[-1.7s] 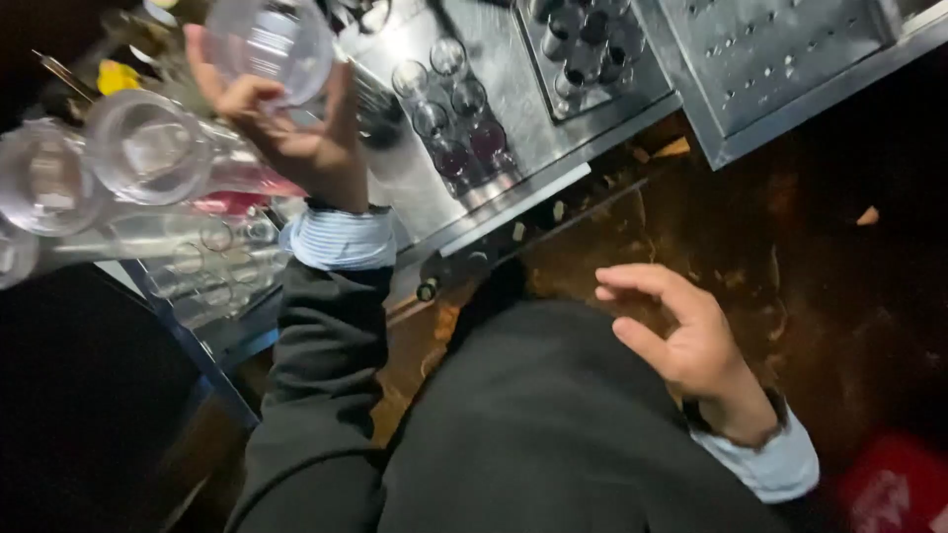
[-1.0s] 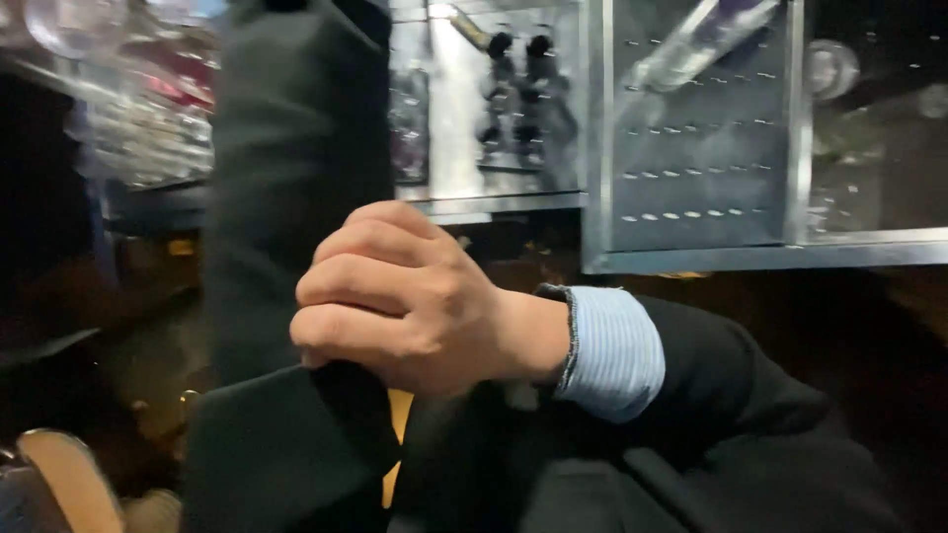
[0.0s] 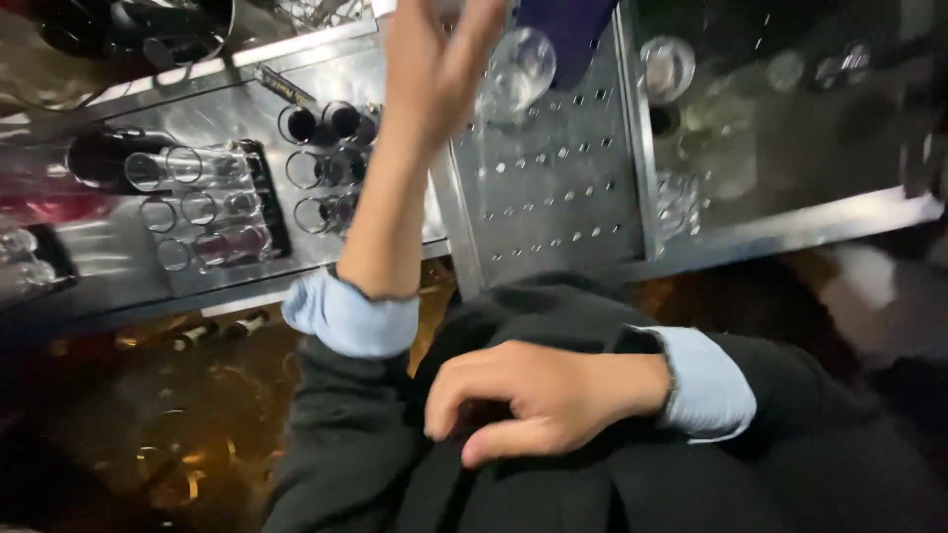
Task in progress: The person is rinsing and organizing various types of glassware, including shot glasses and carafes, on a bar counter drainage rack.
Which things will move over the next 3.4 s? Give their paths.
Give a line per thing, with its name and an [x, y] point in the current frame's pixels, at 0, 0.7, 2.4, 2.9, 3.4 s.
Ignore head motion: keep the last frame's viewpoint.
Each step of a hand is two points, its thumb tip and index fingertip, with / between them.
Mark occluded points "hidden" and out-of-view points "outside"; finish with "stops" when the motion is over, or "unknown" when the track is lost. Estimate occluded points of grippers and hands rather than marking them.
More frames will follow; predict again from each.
empty clear carafe: [512, 77] outside hidden hidden hidden
right hand: [467, 449]/[447, 429] [722, 208]/[717, 211] unknown

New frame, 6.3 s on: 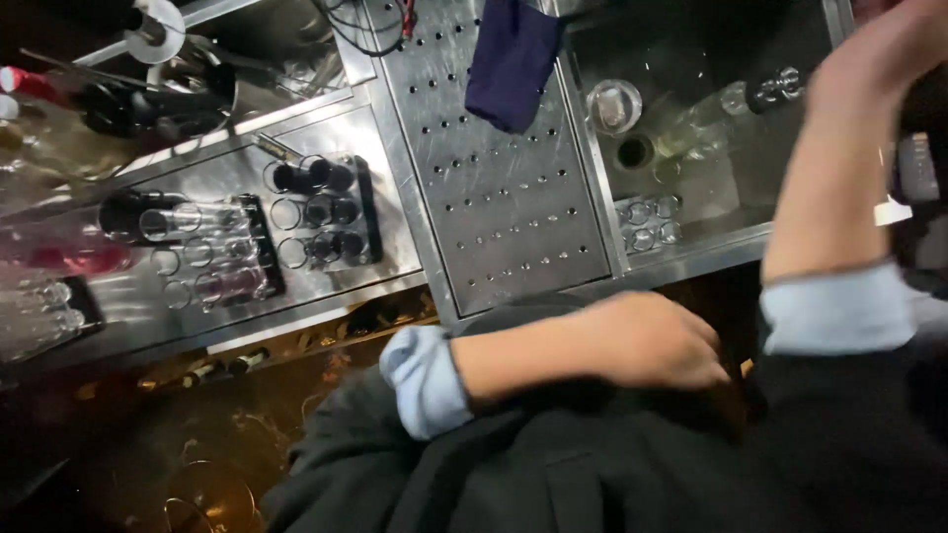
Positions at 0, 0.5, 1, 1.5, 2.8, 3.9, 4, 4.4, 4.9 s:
purple cloth: [512, 65] [512, 65] [424, 74] [291, 5] stops
black and red cable: [370, 24] [370, 24] [370, 24] [369, 22] [312, 7] stops
left hand: [724, 378]/[691, 370] [509, 284]/[516, 277] [450, 310]/[456, 305] [427, 310]/[435, 305] [432, 303]/[441, 298] [388, 302]/[390, 296] [392, 300]/[394, 294] [456, 288]/[459, 278] [536, 262]/[553, 252]
right hand: outside [546, 151]/[541, 123] [460, 136]/[427, 100] [381, 0]/[388, 15] unknown

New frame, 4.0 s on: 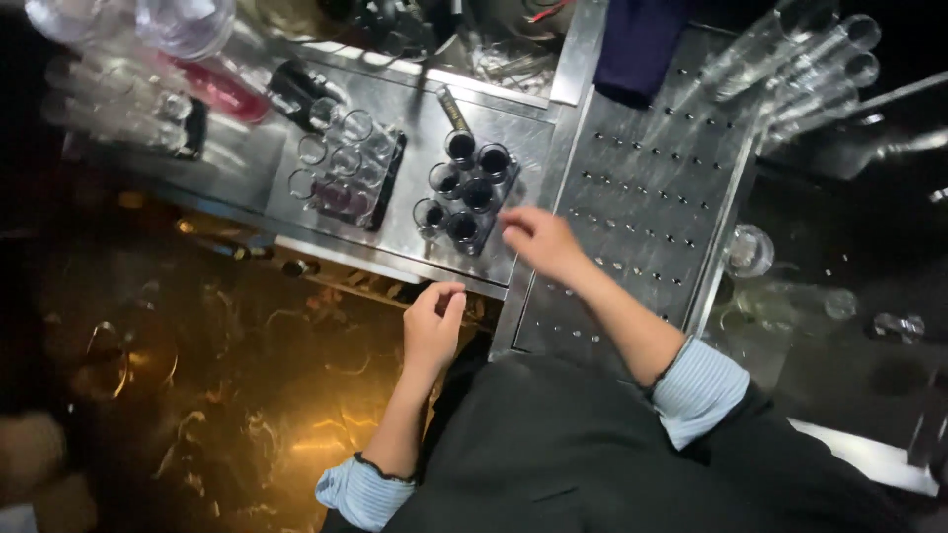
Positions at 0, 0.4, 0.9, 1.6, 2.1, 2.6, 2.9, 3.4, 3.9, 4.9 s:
tall glass with yellowish liquid: [792, 306] [792, 306] [792, 306] [792, 306] [801, 294] [812, 326] [828, 329] [820, 339] [832, 353] hidden
tall clear glass: hidden hidden hidden hidden [830, 278] [821, 359] [839, 369] [833, 377] [839, 385] hidden
left hand: [460, 293]/[463, 288] [518, 315]/[525, 307] [607, 338]/[627, 339] [646, 359]/[653, 355] [650, 350]/[657, 346] [652, 347]/[661, 342] [648, 347]/[658, 342] [653, 343]/[664, 338] [648, 346]/[658, 341] [649, 355]/[656, 348]
right hand: [508, 229]/[500, 215] [601, 309]/[587, 287] [776, 361]/[774, 351] [773, 323]/[788, 310] [812, 302]/[808, 293] [812, 330]/[809, 318] [831, 334]/[823, 328] [821, 338]/[815, 331] [842, 343]/[832, 349] [809, 276]/[831, 272]

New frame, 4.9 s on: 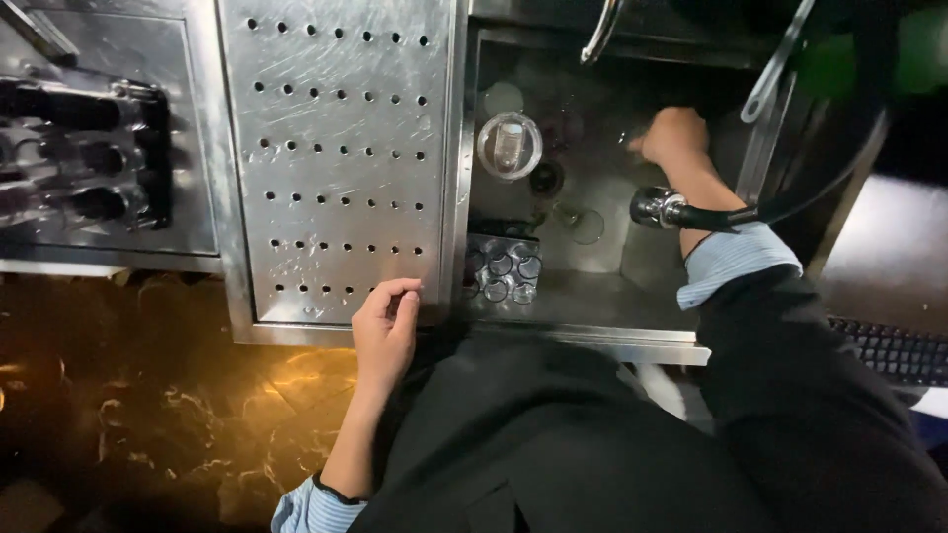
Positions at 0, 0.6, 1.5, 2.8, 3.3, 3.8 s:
rack of empty shot glasses: [501, 271] [501, 271] [501, 271] [593, 260] [567, 249] [490, 282]
left hand: [411, 294]/[419, 285] [418, 298]/[432, 297] [416, 298]/[422, 292] [388, 309]/[392, 302] [376, 321]/[379, 316] [308, 305]/[314, 297]
right hand: [635, 148]/[657, 139] [641, 151]/[668, 123] [606, 200]/[604, 178] [611, 251]/[600, 233] [577, 238]/[591, 228] [524, 297]/[510, 280]

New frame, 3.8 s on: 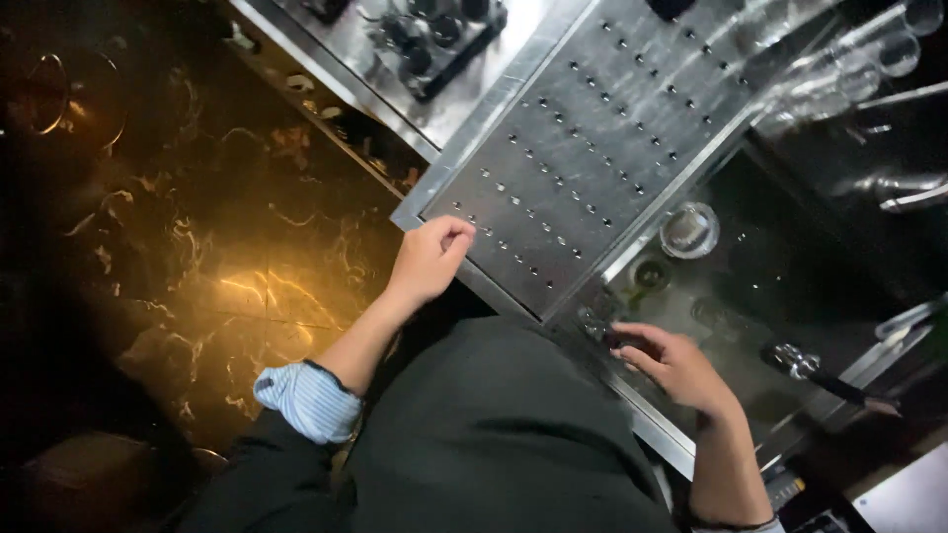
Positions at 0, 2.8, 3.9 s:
carafe with dark liquid: hidden outside [762, 49]
round clear lid with purple tint: hidden outside [719, 177]
left hand: [464, 234]/[470, 232] outside [702, 38]/outside
right hand: [625, 348]/[615, 328] outside [668, 167]/[770, 164]

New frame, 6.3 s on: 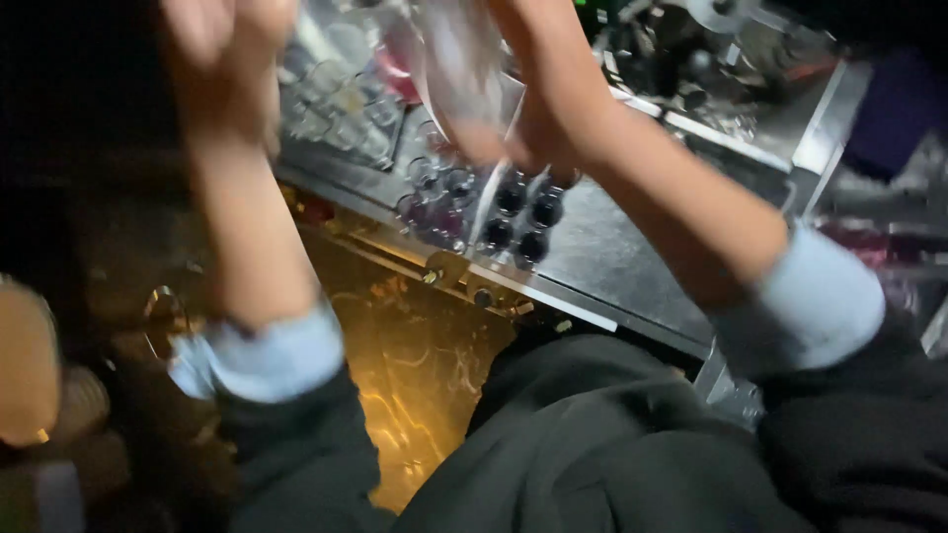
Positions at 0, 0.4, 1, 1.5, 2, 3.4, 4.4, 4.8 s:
round clear lid: [459, 67] [796, 396] [875, 452] [919, 466] [881, 465] [852, 442] [764, 288] [710, 255]
round clear lid: hidden [673, 368] [810, 401] [822, 443] [769, 454] [799, 434] [726, 290] [677, 246]
right hand: [445, 134]/[455, 78] [748, 391]/[830, 390] [832, 477]/[898, 465] [883, 499]/[942, 457] [851, 494]/[905, 449] [840, 488]/[903, 426] outside outside

